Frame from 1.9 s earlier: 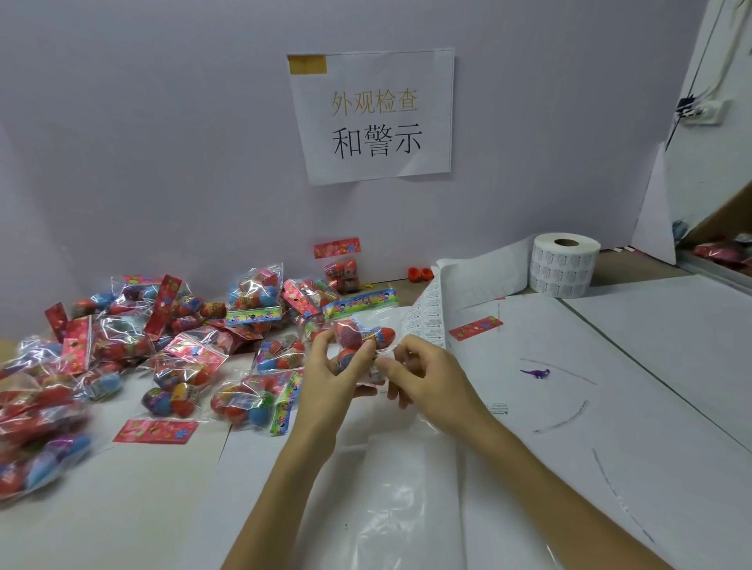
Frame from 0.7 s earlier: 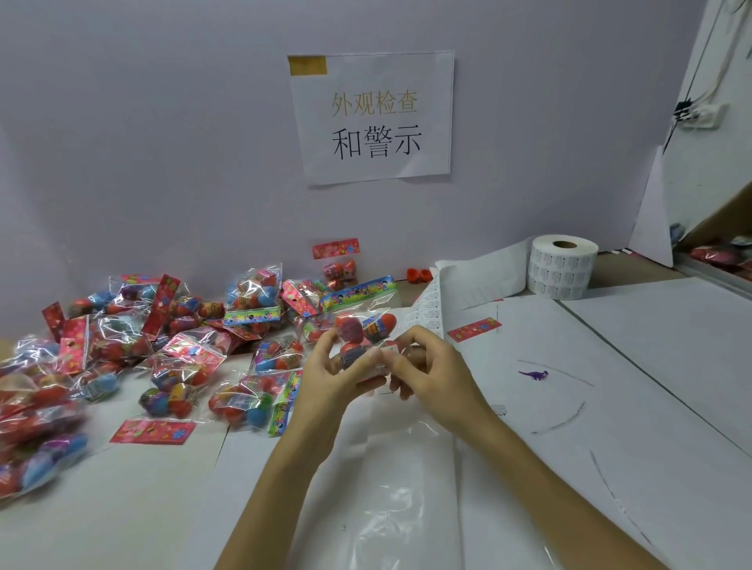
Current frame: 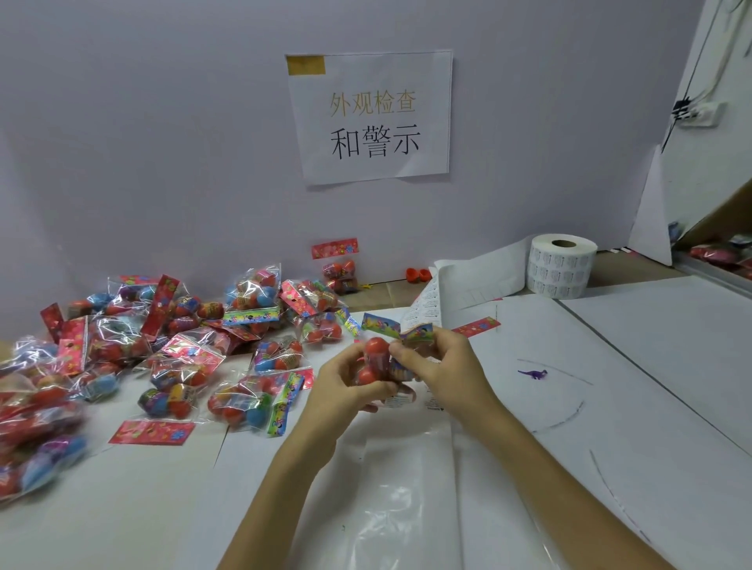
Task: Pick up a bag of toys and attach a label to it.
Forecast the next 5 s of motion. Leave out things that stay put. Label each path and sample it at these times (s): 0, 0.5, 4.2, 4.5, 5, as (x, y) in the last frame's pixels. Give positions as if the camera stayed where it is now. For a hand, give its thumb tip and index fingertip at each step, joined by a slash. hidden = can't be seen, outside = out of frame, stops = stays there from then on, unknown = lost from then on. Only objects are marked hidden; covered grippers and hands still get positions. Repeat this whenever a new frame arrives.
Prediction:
toy egg bag with blue-green header: (388, 358) (391, 393) hidden hidden hidden
toy egg bag with blue-green header: (323, 328) (323, 328) (323, 328) (323, 328) (311, 337)
white label backing strip: (425, 313) (425, 313) hidden (416, 347) (409, 324)
small white label: (399, 398) (382, 432) hidden hidden hidden
left hand: (398, 386)/(390, 348) (384, 368)/(397, 375) unknown
right hand: (391, 342)/(394, 341) (385, 368)/(382, 347) unknown

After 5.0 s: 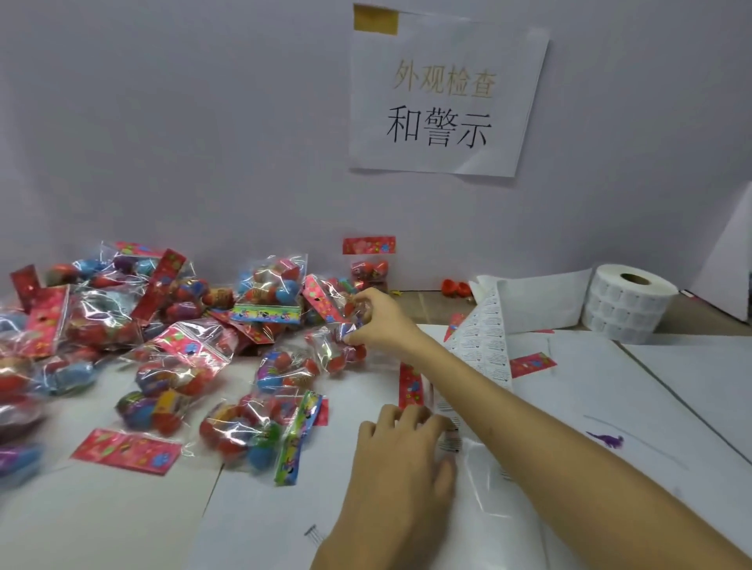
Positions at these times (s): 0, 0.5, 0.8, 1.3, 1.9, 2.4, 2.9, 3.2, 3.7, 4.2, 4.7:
toy egg bag with blue-green header: (335, 349) (468, 361) (481, 428) (446, 450) (457, 450) (407, 416) (372, 415) (358, 435) stops
white label backing strip: (479, 364) (516, 357) (516, 357) (516, 357) (516, 357) (516, 357) (479, 410) (494, 414) (491, 427) (496, 427) (504, 426)
left hand: (452, 445)/(456, 410) (417, 437)/(440, 431) (443, 396)/(433, 375) (421, 393)/(429, 404) (434, 389)/(440, 396) (392, 378)/(383, 372) (376, 395)/(313, 336) (426, 398)/(399, 367) (443, 436)/(442, 372) (439, 433)/(449, 379) (464, 457)/(448, 375)
right hand: (345, 338)/(351, 301) (490, 336)/(499, 314) (471, 399)/(488, 382) (457, 392)/(452, 384) (447, 409)/(445, 407) (481, 387)/(494, 355) (477, 422)/(488, 364) (497, 402)/(494, 353) (449, 415)/(446, 391) (444, 416)/(442, 404) (465, 397)/(466, 402)

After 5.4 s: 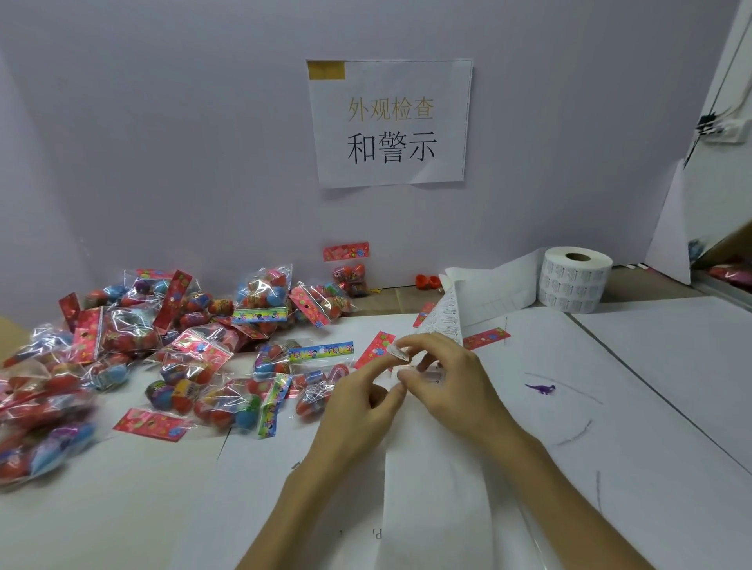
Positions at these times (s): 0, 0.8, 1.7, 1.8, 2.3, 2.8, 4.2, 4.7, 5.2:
toy egg bag with blue-green header: (320, 381) (336, 374) (343, 368) (328, 354) (314, 343) (315, 339) (334, 335) (358, 336) (361, 341)
white label backing strip: (428, 370) (427, 371) (436, 343) stops
small white label: (396, 353) (409, 327) (397, 316) (400, 314) (364, 337) (363, 338) (375, 346) (385, 367) (388, 370)
left hand: (402, 381)/(416, 356) (339, 361)/(330, 340) (349, 372)/(304, 356) (343, 370)/(328, 362) (340, 348)/(341, 342) (345, 348)/(333, 336) (356, 353)/(339, 338) (373, 347)/(366, 335) (381, 360)/(365, 339)
right hand: (400, 371)/(395, 342) (412, 352)/(409, 325) (396, 362)/(400, 316) (408, 355)/(401, 316) (403, 356)/(367, 341) (400, 357)/(366, 342) (385, 369)/(371, 347) (385, 360)/(388, 353) (393, 357)/(388, 366)

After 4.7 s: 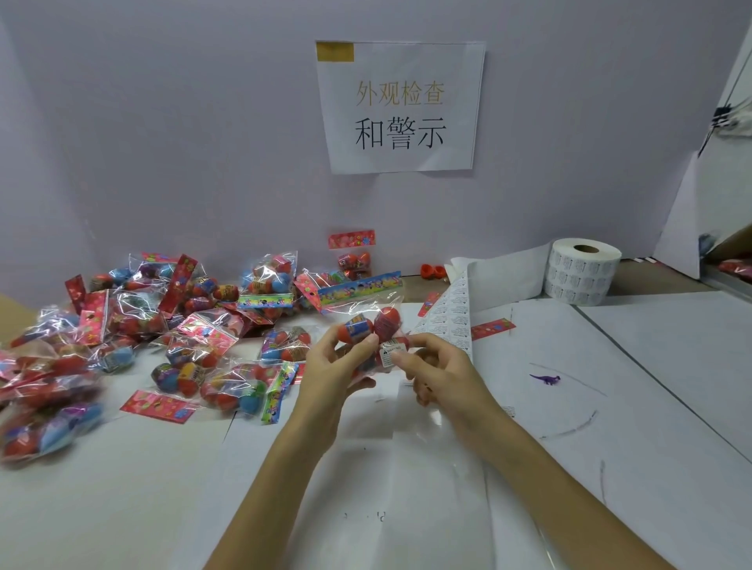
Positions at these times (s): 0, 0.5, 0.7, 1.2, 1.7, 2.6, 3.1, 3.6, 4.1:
toy egg bag with blue-green header: (367, 321) (369, 326) (372, 328) (370, 327) (366, 326) (368, 327) (368, 327) (367, 330) (380, 334)
left hand: (380, 334)/(372, 322) (387, 347)/(371, 326) (390, 350)/(374, 328) (386, 347)/(372, 329) (384, 347)/(371, 330) (394, 357)/(375, 328) (391, 351)/(377, 328) (381, 350)/(371, 333) (390, 354)/(380, 332)
right hand: (392, 347)/(394, 340) (400, 345)/(394, 353) (399, 347)/(396, 355) (390, 360)/(394, 352) (383, 372)/(392, 352) (403, 352)/(393, 347) (407, 353)/(394, 345) (398, 348)/(398, 358) (401, 351)/(405, 365)

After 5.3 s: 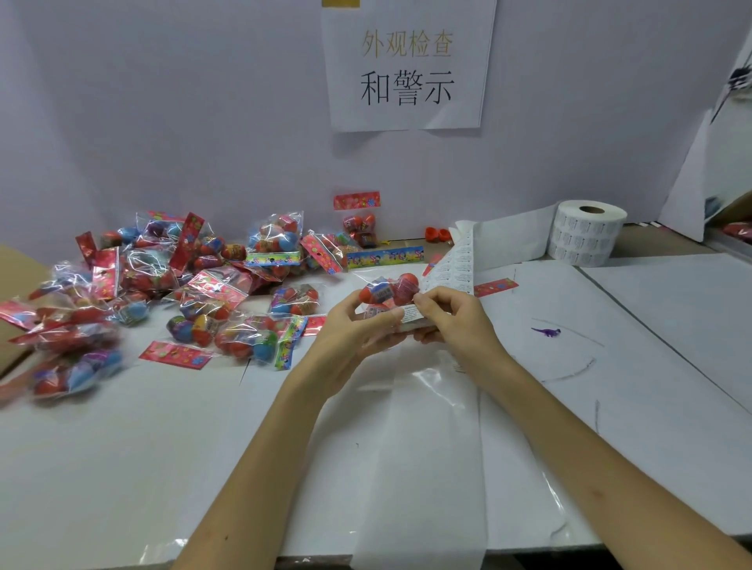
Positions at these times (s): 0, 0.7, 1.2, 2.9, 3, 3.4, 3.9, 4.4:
toy egg bag with blue-green header: (388, 289) (378, 285) (407, 325) hidden hidden hidden hidden hidden
toy egg bag with red header: hidden hidden (390, 299) (390, 299) (390, 299) (390, 299) (392, 295) (377, 252)
small white label: (410, 313) (405, 309) (424, 359) hidden hidden hidden hidden hidden
left hand: (404, 316)/(398, 294) (401, 303)/(396, 292) (423, 346)/(418, 324) unknown
right hand: (417, 296)/(413, 312) (417, 300)/(408, 298) (415, 291)/(414, 299) (612, 221)/(610, 208) (567, 226)/(556, 221) (407, 234)/(406, 219) (384, 275)/(385, 276) (394, 220)/(396, 220)

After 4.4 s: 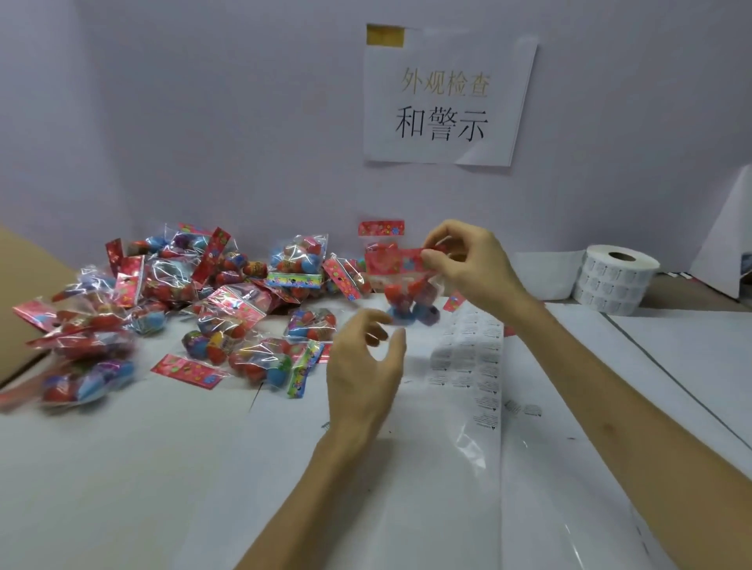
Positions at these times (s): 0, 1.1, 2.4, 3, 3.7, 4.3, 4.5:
toy egg bag with red header: (405, 286) (411, 358) (415, 347) (433, 330) (399, 323) (364, 335) (367, 352)
left hand: (402, 326)/(395, 321) (408, 333)/(400, 326) (401, 330)/(402, 334) (392, 328)/(381, 315) (401, 335)/(391, 323) (372, 339)/(338, 316) (369, 340)/(334, 302)
right hand: (423, 254)/(426, 254) (417, 341)/(414, 334) (421, 330)/(418, 339) (439, 323)/(441, 328) (437, 318)/(432, 317) (482, 330)/(512, 303) (471, 335)/(488, 317)

